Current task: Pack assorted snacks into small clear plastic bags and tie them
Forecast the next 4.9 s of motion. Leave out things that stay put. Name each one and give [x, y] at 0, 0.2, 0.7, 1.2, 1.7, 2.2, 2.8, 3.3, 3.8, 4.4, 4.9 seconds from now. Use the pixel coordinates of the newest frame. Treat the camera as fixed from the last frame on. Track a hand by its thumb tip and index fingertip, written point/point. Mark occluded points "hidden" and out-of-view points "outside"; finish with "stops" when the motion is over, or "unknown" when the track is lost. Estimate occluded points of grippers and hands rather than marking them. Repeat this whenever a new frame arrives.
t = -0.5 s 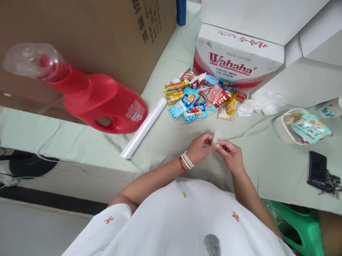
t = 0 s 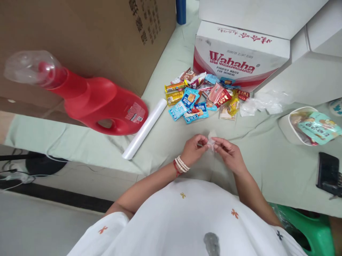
clear plastic bag: [212, 142] [209, 133] [226, 146] [227, 143] [221, 143] [219, 138] [215, 138] [215, 140] [214, 146] [220, 140] [213, 145]
left hand: [212, 146]/[206, 143] [199, 137]/[194, 137] [231, 154]/[234, 137] [231, 152]/[227, 153] [214, 135]/[208, 138] [221, 144]/[215, 147] [209, 133]/[206, 137] [209, 138]/[204, 139] [205, 137]/[200, 137] [205, 142]/[206, 140] [187, 154]/[195, 151]
right hand: [215, 146]/[213, 140] [228, 139]/[228, 136] [237, 154]/[234, 157] [233, 129]/[230, 127] [237, 136]/[237, 140] [231, 138]/[230, 140] [216, 158]/[215, 155] [237, 130]/[236, 131] [217, 139]/[217, 141] [244, 134]/[235, 136] [240, 119]/[237, 118]

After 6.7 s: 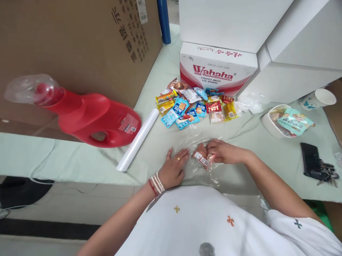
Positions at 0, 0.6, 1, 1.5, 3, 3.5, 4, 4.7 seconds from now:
teal snack pouch: [295, 122] [295, 122] [295, 122] [295, 122] [295, 122] [295, 122] [295, 122] [300, 129]
clear plastic bag: [204, 162] [204, 162] [204, 148] [202, 147] [228, 149] hidden hidden [288, 106]
reddish-brown snack packets: [203, 156] [201, 154] [204, 151] [204, 151] [226, 150] hidden hidden [287, 107]
left hand: [181, 172]/[191, 155] [181, 166]/[179, 168] [184, 141]/[182, 136] [187, 143]/[183, 130] [215, 165]/[217, 147] [193, 158]/[191, 153] [193, 157]/[194, 157] [193, 156]/[195, 157]
right hand: [210, 162]/[209, 160] [208, 180]/[203, 158] [226, 151]/[227, 148] [204, 139]/[199, 139] [236, 145]/[230, 146] unknown

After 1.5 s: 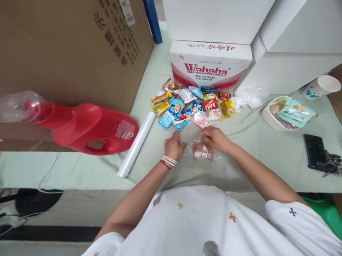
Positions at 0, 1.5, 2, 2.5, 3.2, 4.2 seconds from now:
teal snack pouch: [297, 114] [297, 114] [297, 114] [297, 114] [301, 121] [303, 112]
clear plastic bag: [200, 147] [225, 148] hidden hidden [286, 99] [286, 99]
reddish-brown snack packets: [203, 151] [224, 149] hidden hidden [286, 100] [286, 100]
left hand: [185, 143]/[181, 131] [214, 165]/[215, 147] [193, 158]/[190, 154] [192, 157]/[194, 157] stops
right hand: [202, 139]/[197, 139] [234, 143]/[229, 144] unknown

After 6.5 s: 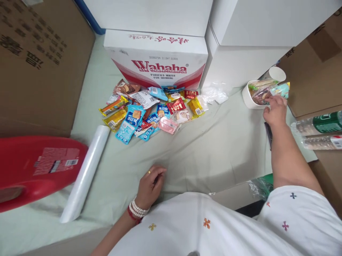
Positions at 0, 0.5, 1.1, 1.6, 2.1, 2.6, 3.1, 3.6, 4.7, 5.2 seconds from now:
clear plastic bag: [218, 95] [212, 95] [199, 141] [171, 153] [167, 155] [173, 164] [163, 154] [187, 153] [186, 146] [190, 145]
folded clear plastic bag: hidden [211, 95] [198, 141] [186, 145] [195, 130] stops
left hand: [160, 174]/[166, 172] [141, 186]/[146, 184] [193, 158]/[190, 147] [162, 155]/[164, 158] [162, 162]/[163, 163] [144, 162]/[146, 163] [139, 171]/[136, 171] [152, 166]/[164, 169] [154, 164]/[158, 164] [182, 158]/[182, 159]
right hand: [265, 108]/[264, 101] [218, 97]/[215, 92] [205, 148]/[204, 153] [191, 144]/[193, 143] [163, 167]/[164, 161] [189, 146]/[191, 147] [176, 152]/[180, 151] [199, 145]/[202, 146] [197, 159]/[197, 160] [200, 159]/[202, 159]

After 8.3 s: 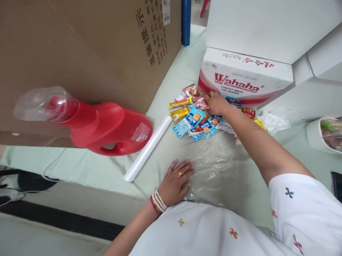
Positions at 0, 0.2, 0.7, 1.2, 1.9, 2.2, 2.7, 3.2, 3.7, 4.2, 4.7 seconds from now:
clear plastic bag: [213, 171] [213, 171] [213, 171] [213, 171] [213, 171] [213, 171] [213, 171] [208, 160] [211, 160] [206, 157] [200, 162]
pink snack packets: [203, 103] [203, 103] [174, 91] [180, 99] [221, 150] [205, 172] [211, 168] [211, 168] [211, 168] [211, 168] [202, 168]
left hand: [188, 184]/[195, 172] [190, 183]/[195, 173] [189, 180]/[195, 173] [189, 179]/[194, 172] [192, 183]/[194, 166] [187, 185]/[187, 168] [186, 191]/[194, 179] [186, 157]/[186, 160] [192, 156]/[191, 155] [193, 154]/[192, 149] [183, 167]/[185, 170]
right hand: [205, 111]/[204, 99] [208, 112]/[209, 101] [178, 100]/[181, 90] [185, 102]/[180, 92] [227, 158]/[222, 146] [215, 182]/[206, 161] [234, 193]/[233, 166] [235, 167]/[234, 168] [206, 145]/[201, 148] [210, 147]/[205, 143] [211, 169]/[203, 170]

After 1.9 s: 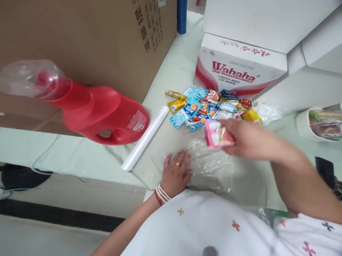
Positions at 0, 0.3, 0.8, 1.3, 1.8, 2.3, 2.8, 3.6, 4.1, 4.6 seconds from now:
clear plastic bag: [211, 165] [211, 165] [211, 165] [204, 150] [207, 150] [202, 147] [197, 152] [195, 157] [198, 152] [201, 152]
pink snack packets: [218, 134] [203, 158] [208, 154] [208, 154] [208, 154] [208, 154] [199, 154] [200, 158] [202, 154] [205, 154]
left hand: [190, 170]/[192, 155] [185, 172]/[185, 156] [183, 178]/[192, 167] [184, 146]/[183, 149] [190, 145]/[189, 144] [191, 142]/[189, 138] [180, 156]/[183, 158] [176, 164]/[172, 164] [200, 158]/[207, 157] [201, 158]/[207, 159]
right hand: [224, 144]/[219, 132] [211, 168]/[203, 149] [229, 177]/[229, 152] [230, 153]/[230, 155] [203, 133]/[198, 137] [207, 136]/[202, 132] [207, 156]/[200, 158] [209, 166]/[198, 165] [214, 158]/[205, 154] [212, 149]/[209, 151]

